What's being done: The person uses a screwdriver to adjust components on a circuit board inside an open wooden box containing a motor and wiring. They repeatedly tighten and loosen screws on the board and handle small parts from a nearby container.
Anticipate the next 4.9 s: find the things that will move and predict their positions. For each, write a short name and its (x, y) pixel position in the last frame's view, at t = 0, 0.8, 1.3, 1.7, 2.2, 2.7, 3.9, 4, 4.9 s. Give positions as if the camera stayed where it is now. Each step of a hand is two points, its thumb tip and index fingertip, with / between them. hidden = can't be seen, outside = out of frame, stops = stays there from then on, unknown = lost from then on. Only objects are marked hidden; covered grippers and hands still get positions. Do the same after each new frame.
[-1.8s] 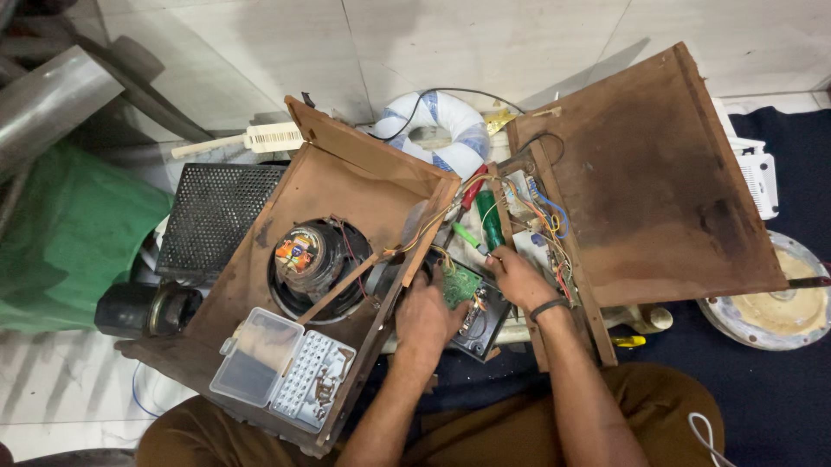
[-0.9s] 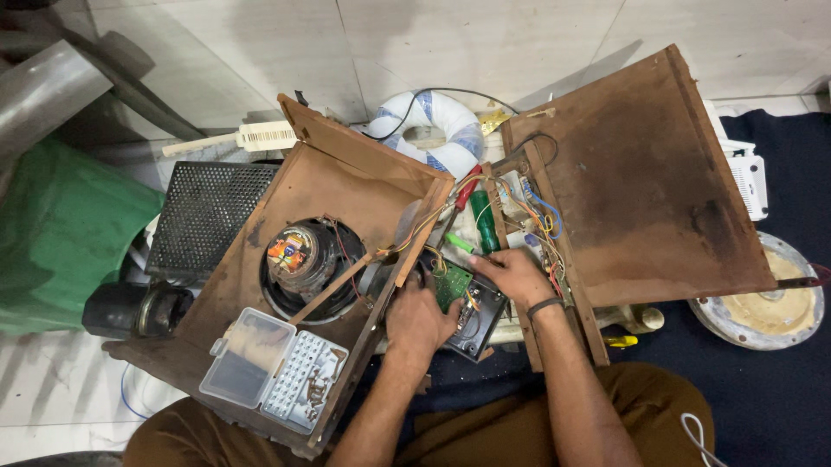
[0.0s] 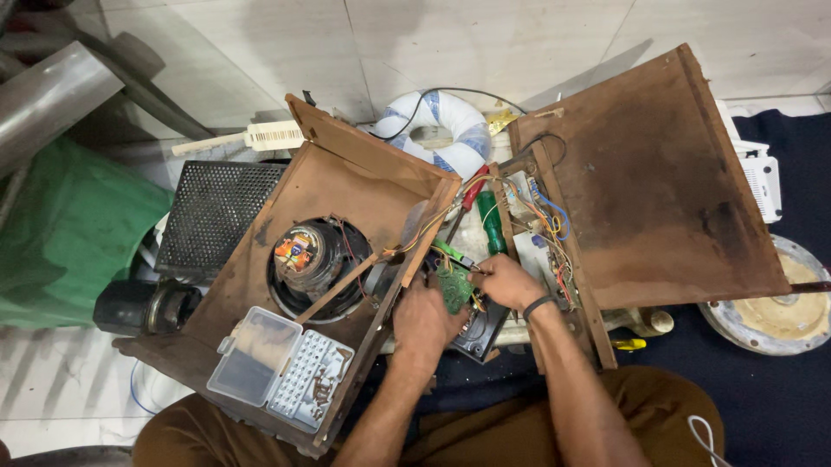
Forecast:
light green screwdriver: (456, 254) (457, 257) (461, 249) (466, 258) (460, 257) (465, 244) (486, 221) (476, 234) (513, 219)
right hand: (472, 278)/(479, 286) (473, 278)/(475, 282) (473, 277)/(479, 268) (476, 276)/(484, 275) (470, 275)/(480, 274) (476, 265)/(483, 268) (497, 255)/(496, 245) (498, 259)/(495, 249) (481, 242)/(472, 251)

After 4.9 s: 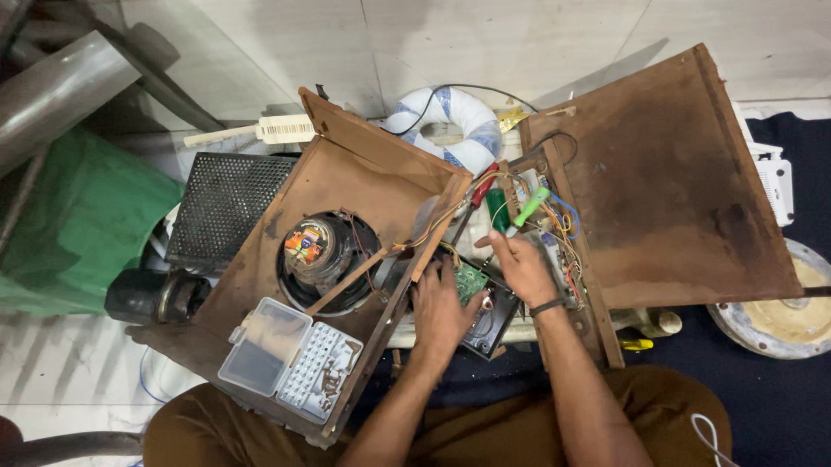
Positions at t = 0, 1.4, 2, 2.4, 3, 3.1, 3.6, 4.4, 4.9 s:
light green screwdriver: (525, 215) (501, 248) (487, 263) (504, 245) (512, 232) (501, 251) (513, 285) (510, 291) (503, 297)
right hand: (492, 237)/(482, 247) (471, 259)/(474, 255) (466, 267)/(466, 262) (471, 257)/(481, 259) (474, 255)/(477, 262) (470, 263)/(475, 259) (479, 279)/(471, 267) stops

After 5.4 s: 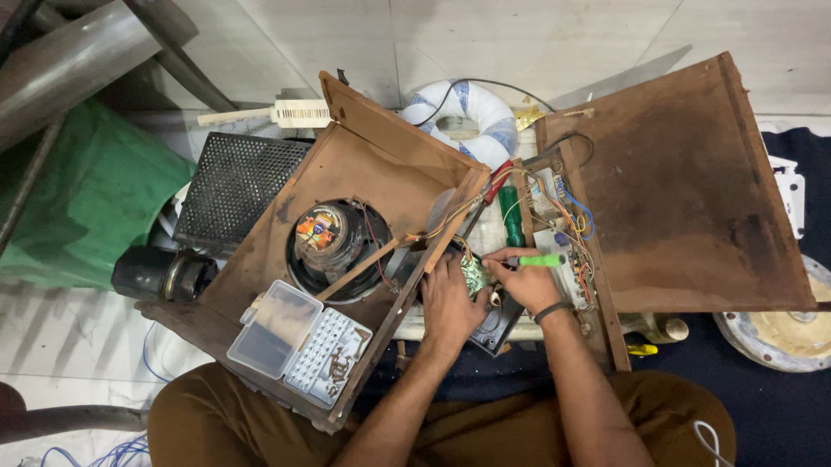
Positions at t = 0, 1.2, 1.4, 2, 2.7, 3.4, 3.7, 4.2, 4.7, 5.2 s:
light green screwdriver: (530, 261) (511, 266) (495, 284) (492, 284) (500, 279) (497, 280) (494, 284) (492, 282) (505, 257) (541, 221)
green circuit board: (473, 275) (476, 277) (475, 276) (474, 273) (477, 275) (477, 275) (478, 275) (477, 275) (473, 273) (464, 290)
left hand: (487, 292)/(458, 252) (486, 294)/(462, 259) (475, 299)/(461, 255) (481, 298)/(455, 251) (486, 298)/(455, 253) (496, 291)/(454, 253) (480, 303)/(457, 252) (479, 305)/(456, 253) (486, 289)/(454, 237) (474, 325)/(429, 258)
right hand: (489, 266)/(490, 264) (513, 259)/(507, 248) (514, 273)/(505, 263) (509, 280)/(496, 269) (516, 277)/(499, 269) (512, 280)/(495, 275) (515, 277)/(504, 271) (511, 279)/(502, 269) (514, 261)/(501, 253) (510, 239)/(498, 257)

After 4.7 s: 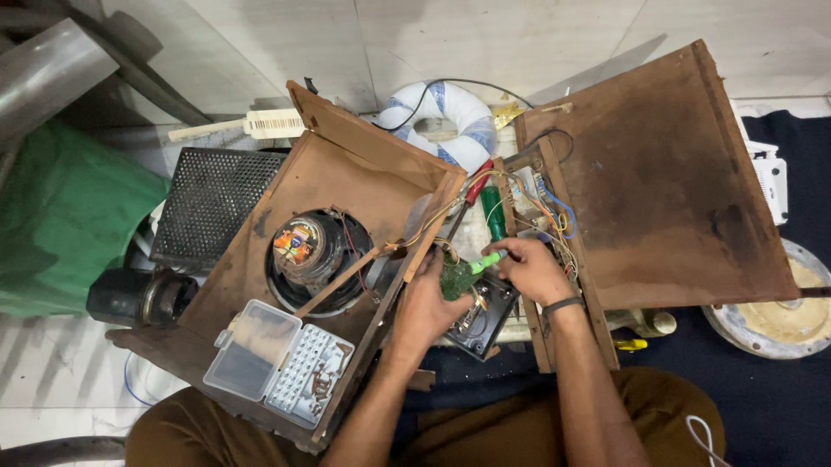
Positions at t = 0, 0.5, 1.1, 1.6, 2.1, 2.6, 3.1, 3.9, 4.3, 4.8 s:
light green screwdriver: (490, 259) (523, 221) (489, 258) (484, 278) (474, 295) (462, 298) (492, 242) (466, 274) stops
green circuit board: (456, 279) (449, 296) (451, 291) (448, 287) (444, 273) (453, 281) (455, 283) (461, 287) stops
left hand: (470, 295)/(435, 243) (460, 332)/(412, 265) (464, 323)/(416, 258) (462, 305)/(432, 267) (453, 285)/(419, 261) (465, 313)/(425, 252) (471, 314)/(431, 253) (452, 311)/(431, 260) (457, 306)/(435, 266) (467, 311)/(435, 260)
right hand: (499, 263)/(486, 255) (493, 241)/(483, 259) (474, 276)/(464, 281) (470, 283)/(491, 314) (483, 304)/(460, 290) (477, 304)/(476, 315) (484, 261)/(479, 283) (483, 274)/(480, 268) (478, 272)/(488, 272) (478, 274)/(492, 276)

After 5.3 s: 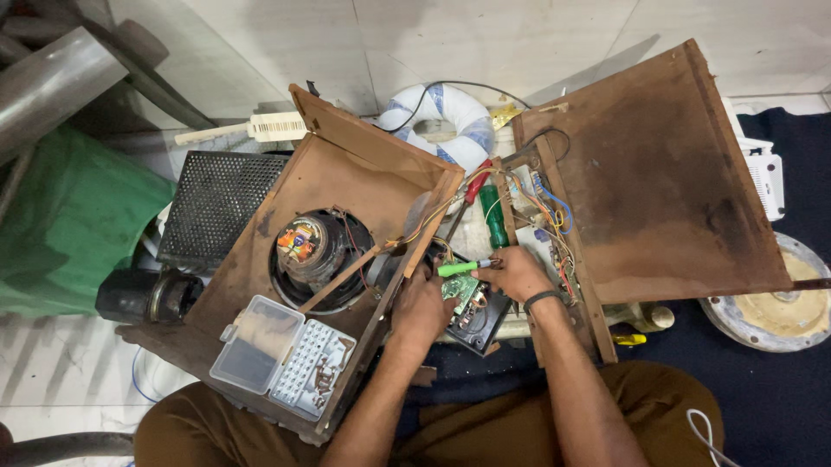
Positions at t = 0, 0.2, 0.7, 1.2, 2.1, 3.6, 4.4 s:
left hand: (458, 304)/(437, 262) (455, 303)/(440, 283) (457, 302)/(440, 284) (457, 303)/(441, 287) (459, 303)/(444, 279) (466, 307)/(435, 261) (466, 307)/(436, 264)

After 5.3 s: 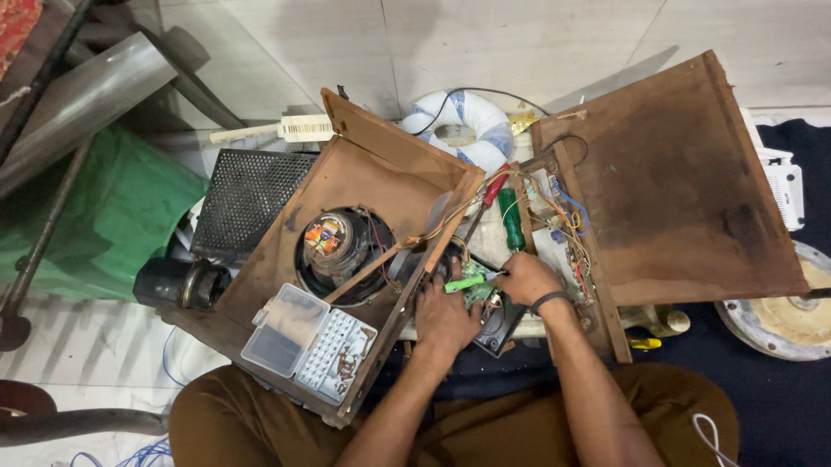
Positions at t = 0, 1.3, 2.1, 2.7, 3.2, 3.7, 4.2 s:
light green screwdriver: (473, 280) (478, 286) (514, 294) (553, 294) (547, 316) (534, 343) (530, 342)
left hand: (482, 305)/(450, 256) (477, 309)/(460, 277) (485, 336)/(463, 289) (474, 349)/(453, 296) (468, 343)/(455, 294) (471, 344)/(459, 297) (476, 329)/(469, 293)
right hand: (493, 281)/(504, 278) (495, 285)/(499, 272) (514, 283)/(513, 272) (536, 277)/(514, 281) (531, 292)/(519, 285) (519, 305)/(515, 292) (510, 308)/(499, 292)

